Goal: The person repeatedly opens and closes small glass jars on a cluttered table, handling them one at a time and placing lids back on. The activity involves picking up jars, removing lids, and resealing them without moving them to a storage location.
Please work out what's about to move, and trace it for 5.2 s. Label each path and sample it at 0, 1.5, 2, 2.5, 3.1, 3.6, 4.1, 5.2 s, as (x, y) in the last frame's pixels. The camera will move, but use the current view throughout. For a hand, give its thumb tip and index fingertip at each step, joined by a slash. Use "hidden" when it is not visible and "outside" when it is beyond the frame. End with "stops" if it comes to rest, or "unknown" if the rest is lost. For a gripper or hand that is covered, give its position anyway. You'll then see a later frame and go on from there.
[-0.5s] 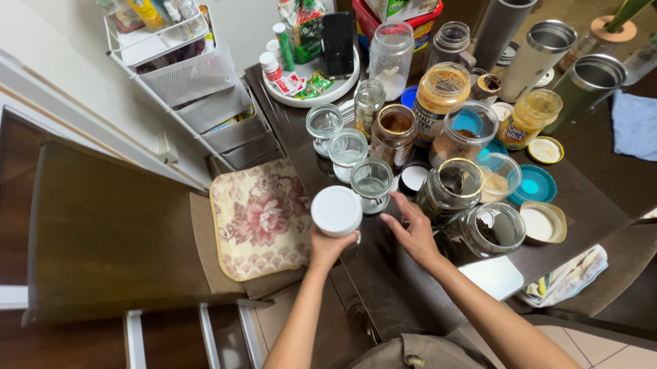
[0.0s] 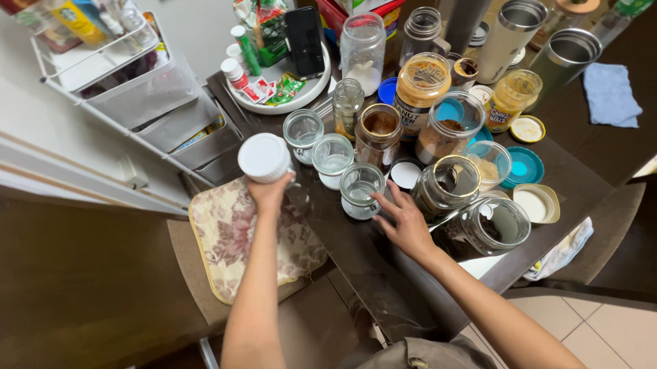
small glass jar with white lid: (265, 161) (273, 114) (278, 110) stops
small empty glass jar: (361, 188) (370, 197) (379, 209) (390, 233) (377, 231) (357, 230) (366, 226) (368, 233)
round whitish-grey jar lid: (359, 206) (364, 207) (372, 219) (385, 242) (392, 246) (386, 246) (393, 234) (378, 224)
left hand: (291, 173)/(263, 164) (290, 137)/(267, 124) (288, 164)/(262, 151) (392, 263)/(359, 210) (399, 253)/(350, 212) (378, 258)/(344, 216) (386, 260)/(351, 211) (389, 259)/(345, 213)
right hand: (375, 219)/(373, 194) (382, 217)/(387, 200) (392, 231)/(396, 214) (407, 258)/(410, 238) (391, 274)/(402, 218) (391, 275)/(398, 221) (425, 226)/(392, 227) (377, 261)/(370, 212)

